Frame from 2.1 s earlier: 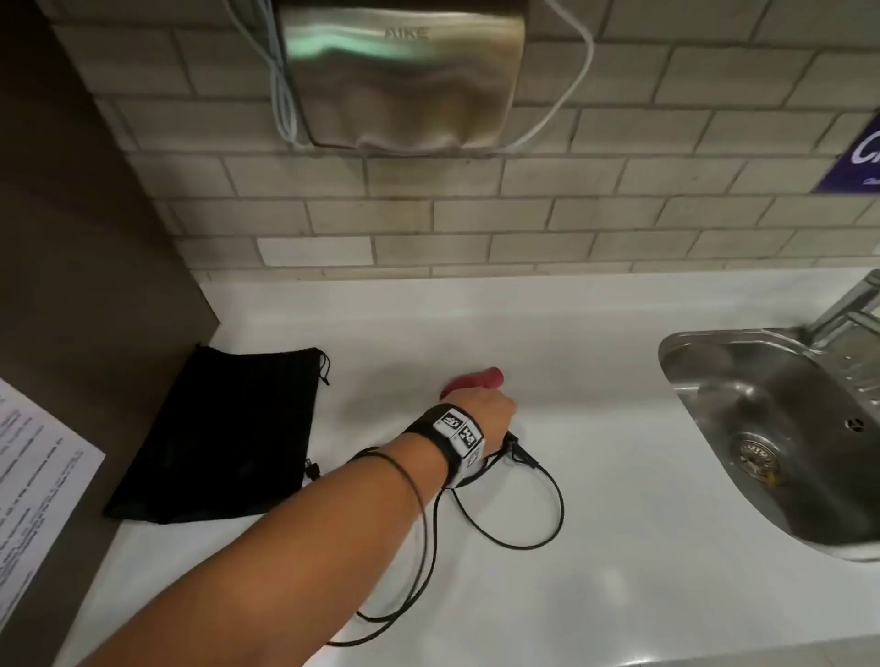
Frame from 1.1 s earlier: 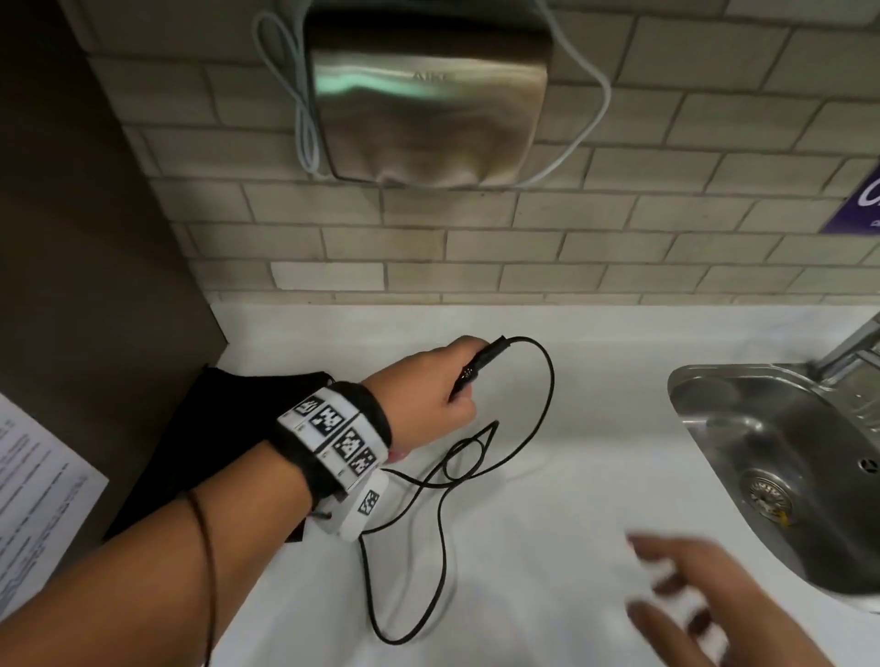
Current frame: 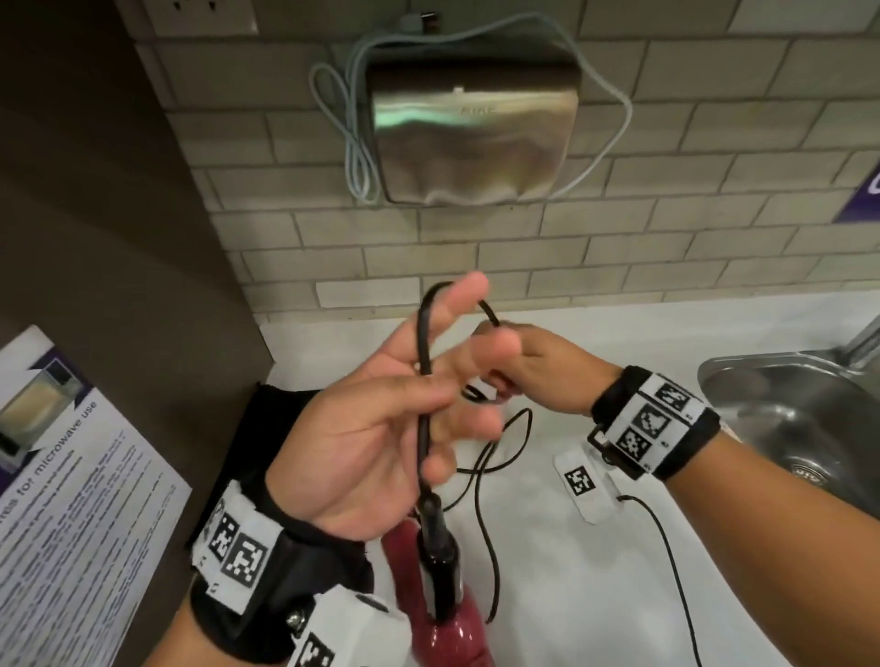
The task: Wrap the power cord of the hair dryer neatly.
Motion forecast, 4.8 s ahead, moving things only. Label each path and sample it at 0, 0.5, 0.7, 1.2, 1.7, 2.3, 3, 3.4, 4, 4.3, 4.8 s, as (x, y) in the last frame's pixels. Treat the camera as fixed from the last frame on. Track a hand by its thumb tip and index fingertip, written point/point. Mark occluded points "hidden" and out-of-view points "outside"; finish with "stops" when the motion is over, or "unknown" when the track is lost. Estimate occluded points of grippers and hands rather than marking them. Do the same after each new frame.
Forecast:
red hair dryer with black cord: (440, 612) (408, 477) (413, 493) (472, 531) (392, 490) (482, 572) (426, 506) (485, 545) (475, 539) (498, 549) (438, 492)
left hand: (458, 387)/(488, 292) (429, 385)/(435, 317) (449, 358)/(484, 371) (460, 352)/(509, 370) (424, 322)/(458, 316) (438, 349)/(472, 376) (445, 350)/(466, 388) (442, 334)/(455, 355) (458, 344)/(493, 385) (446, 328)/(470, 351) (476, 358)/(481, 371)
right hand: (467, 351)/(471, 372) (456, 442)/(451, 448) (446, 375)/(455, 374) (459, 336)/(466, 373) (429, 446)/(445, 460) (461, 336)/(481, 360) (475, 338)/(490, 356) (460, 453)/(472, 464) (465, 359)/(501, 357) (471, 377)/(465, 391) (469, 421)/(476, 434)

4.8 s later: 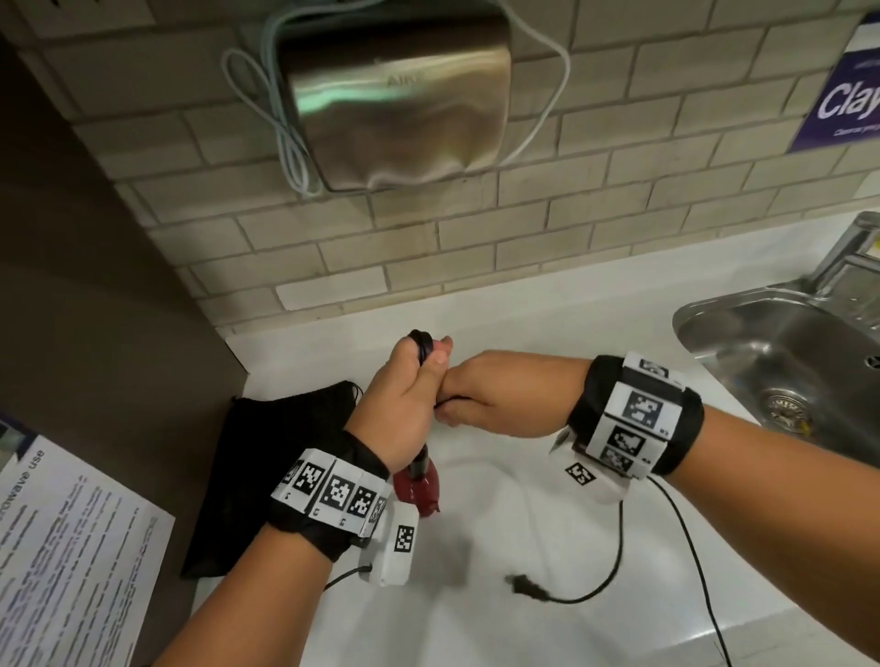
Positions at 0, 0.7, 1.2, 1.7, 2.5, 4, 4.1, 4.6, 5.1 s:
red hair dryer with black cord: (418, 485) (444, 502) (455, 506) (412, 519) (465, 531) (409, 476) (404, 470) (401, 509) (436, 537)
left hand: (438, 344)/(448, 355) (457, 355)/(456, 387) (380, 333)/(393, 349) (421, 353)/(420, 391) (398, 315)/(424, 377) (319, 352)/(334, 369) (328, 352)/(337, 368) (379, 353)/(412, 377) (421, 377)/(455, 387)
right hand: (441, 409)/(451, 420) (428, 349)/(428, 350) (431, 392)/(427, 408) (427, 398)/(435, 396) (417, 362)/(407, 382) (425, 528)/(416, 528) (424, 514)/(403, 514) (392, 401)/(376, 436) (406, 364)/(407, 368)

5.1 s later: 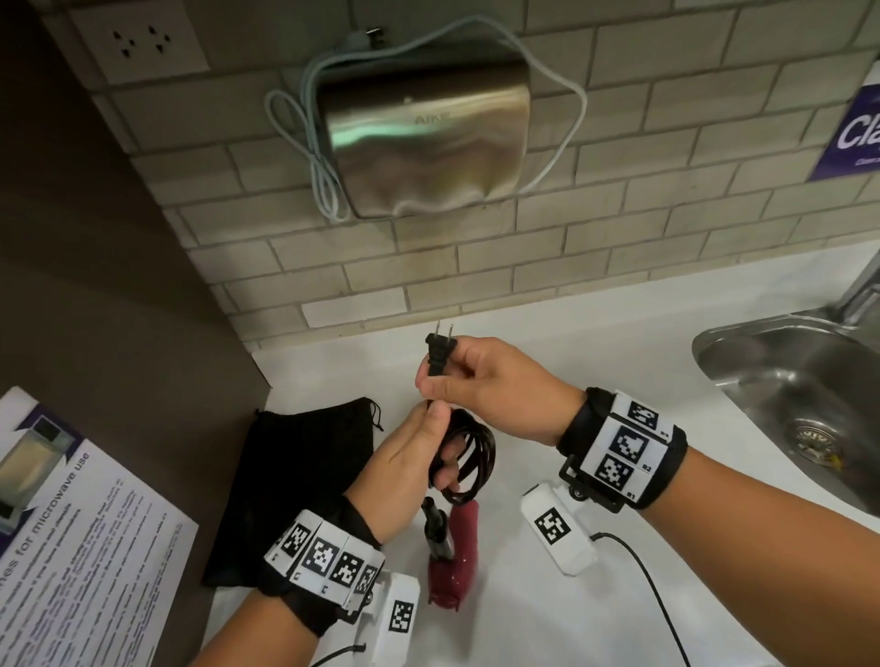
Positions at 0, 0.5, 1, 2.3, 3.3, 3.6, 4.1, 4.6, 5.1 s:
red hair dryer with black cord: (451, 553) (463, 541) (440, 528) (438, 551) (460, 509) (464, 501) (456, 524) stops
left hand: (440, 396)/(472, 407) (406, 393)/(426, 382) (406, 419)/(441, 433) (445, 402)/(450, 395) (438, 430)/(447, 411) (425, 424)/(431, 416) (442, 424)/(440, 408) (471, 420)/(473, 406) (414, 349)/(419, 373)
right hand: (425, 383)/(426, 386) (447, 402)/(443, 422) (448, 395)/(462, 416) (455, 373)/(454, 402) (463, 371)/(466, 393) (458, 372)/(470, 397) (464, 393)/(468, 396) (475, 402)/(467, 398) (472, 431)/(466, 427)

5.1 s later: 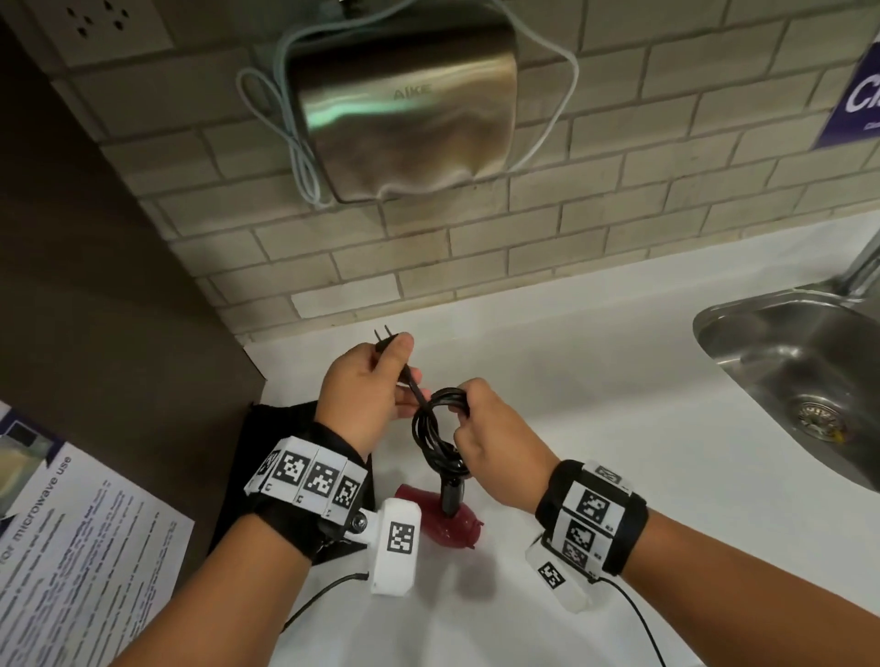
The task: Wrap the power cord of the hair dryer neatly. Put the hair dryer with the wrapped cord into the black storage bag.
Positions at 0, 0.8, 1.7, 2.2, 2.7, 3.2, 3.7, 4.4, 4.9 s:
red hair dryer with black cord: (443, 517) (455, 502) (442, 486) (444, 515) (448, 549) stops
black drawstring storage bag: (268, 440) (268, 440) (268, 440) (268, 440) (268, 440) (268, 440) (312, 459) (159, 340) (167, 455)
left hand: (402, 338)/(408, 364) (416, 407)/(436, 433) (390, 390)/(416, 399) (461, 505)/(433, 466) (414, 516)/(402, 505) (334, 436)/(321, 464) (318, 414)/(296, 409) (318, 408)/(315, 416) (298, 440)/(295, 422)
right hand: (465, 421)/(459, 417) (450, 407)/(444, 403) (419, 410)/(426, 416) (479, 363)/(475, 391) (480, 426)/(491, 422) (476, 400)/(504, 424) (492, 517)/(511, 522) (357, 373)/(383, 394) (367, 399)/(378, 400)

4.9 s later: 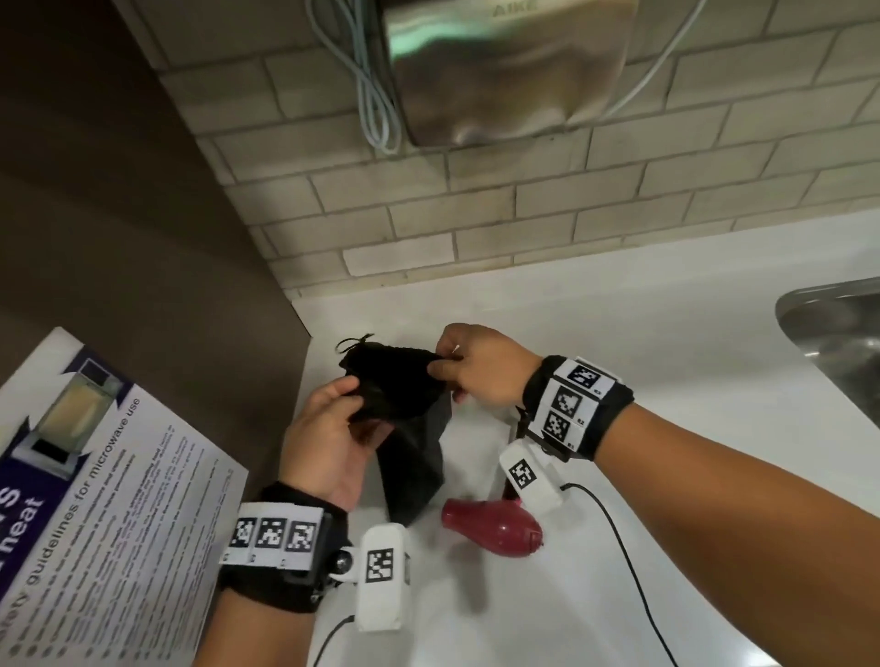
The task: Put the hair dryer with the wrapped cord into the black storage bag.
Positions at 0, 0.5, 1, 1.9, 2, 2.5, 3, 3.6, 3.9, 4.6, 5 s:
red hair dryer with black cord: (495, 525) (495, 525) (495, 525) (482, 486) (481, 486) (478, 392) (424, 404) (467, 426) hidden hidden hidden
black drawstring storage bag: (404, 424) (409, 455) (430, 463) (407, 435) (407, 437) (396, 430) (402, 443) (389, 375) (482, 362) (462, 363) (374, 314)
left hand: (360, 400)/(359, 382) (363, 405)/(375, 409) (378, 444)/(388, 446) (376, 422)/(385, 425) (375, 421)/(383, 425) (364, 399)/(370, 410) (382, 370)/(392, 399) (437, 397)/(447, 424) (423, 385)/(440, 398) (420, 329)/(431, 337) (372, 312)/(383, 314)
right hand: (431, 364)/(443, 365) (471, 370)/(489, 389) (550, 451)/(496, 418) (545, 439)/(531, 417) (544, 439)/(532, 418) (560, 377)/(547, 379) (529, 390)/(538, 408) (471, 404)/(459, 417) (476, 384)/(457, 385) (468, 381)/(462, 367) (440, 348)/(451, 305)

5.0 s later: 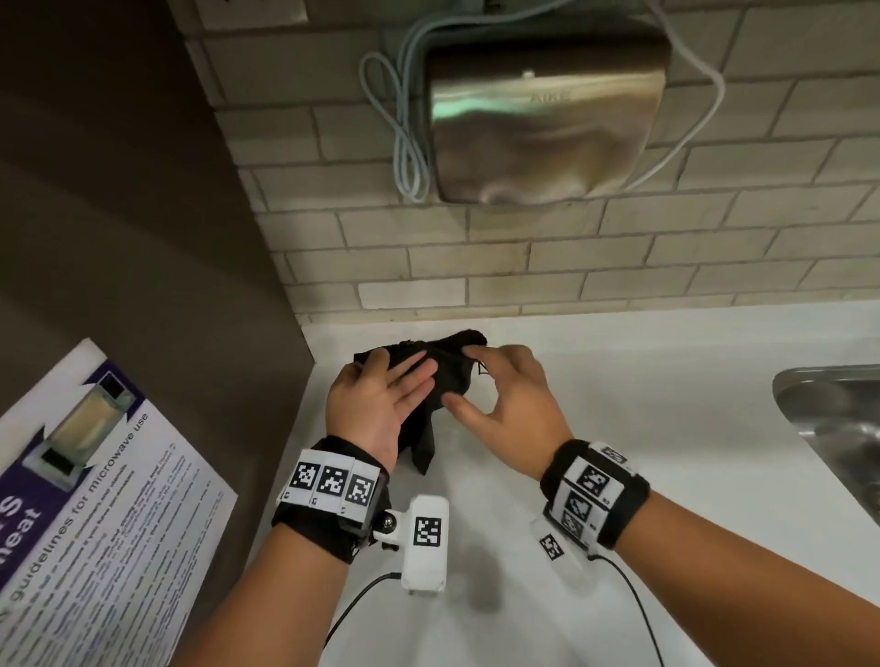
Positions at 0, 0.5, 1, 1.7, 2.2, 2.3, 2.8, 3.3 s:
black drawstring storage bag: (424, 389) (381, 406) (366, 451) (374, 450) (370, 445) (370, 450) (364, 441) (359, 444)
left hand: (386, 351)/(395, 354) (354, 412)/(327, 414) (302, 408)/(340, 422) (335, 449)/(337, 444) (331, 424)/(319, 418) (332, 425)/(316, 416) (334, 429)/(300, 422) (320, 450)/(306, 437)
right hand: (448, 394)/(461, 352) (406, 347)/(419, 358) (377, 366)/(391, 368) (407, 336)/(409, 337) (409, 358)/(444, 357) (394, 389)/(429, 404) (415, 451)/(420, 454) (420, 466)/(429, 464)

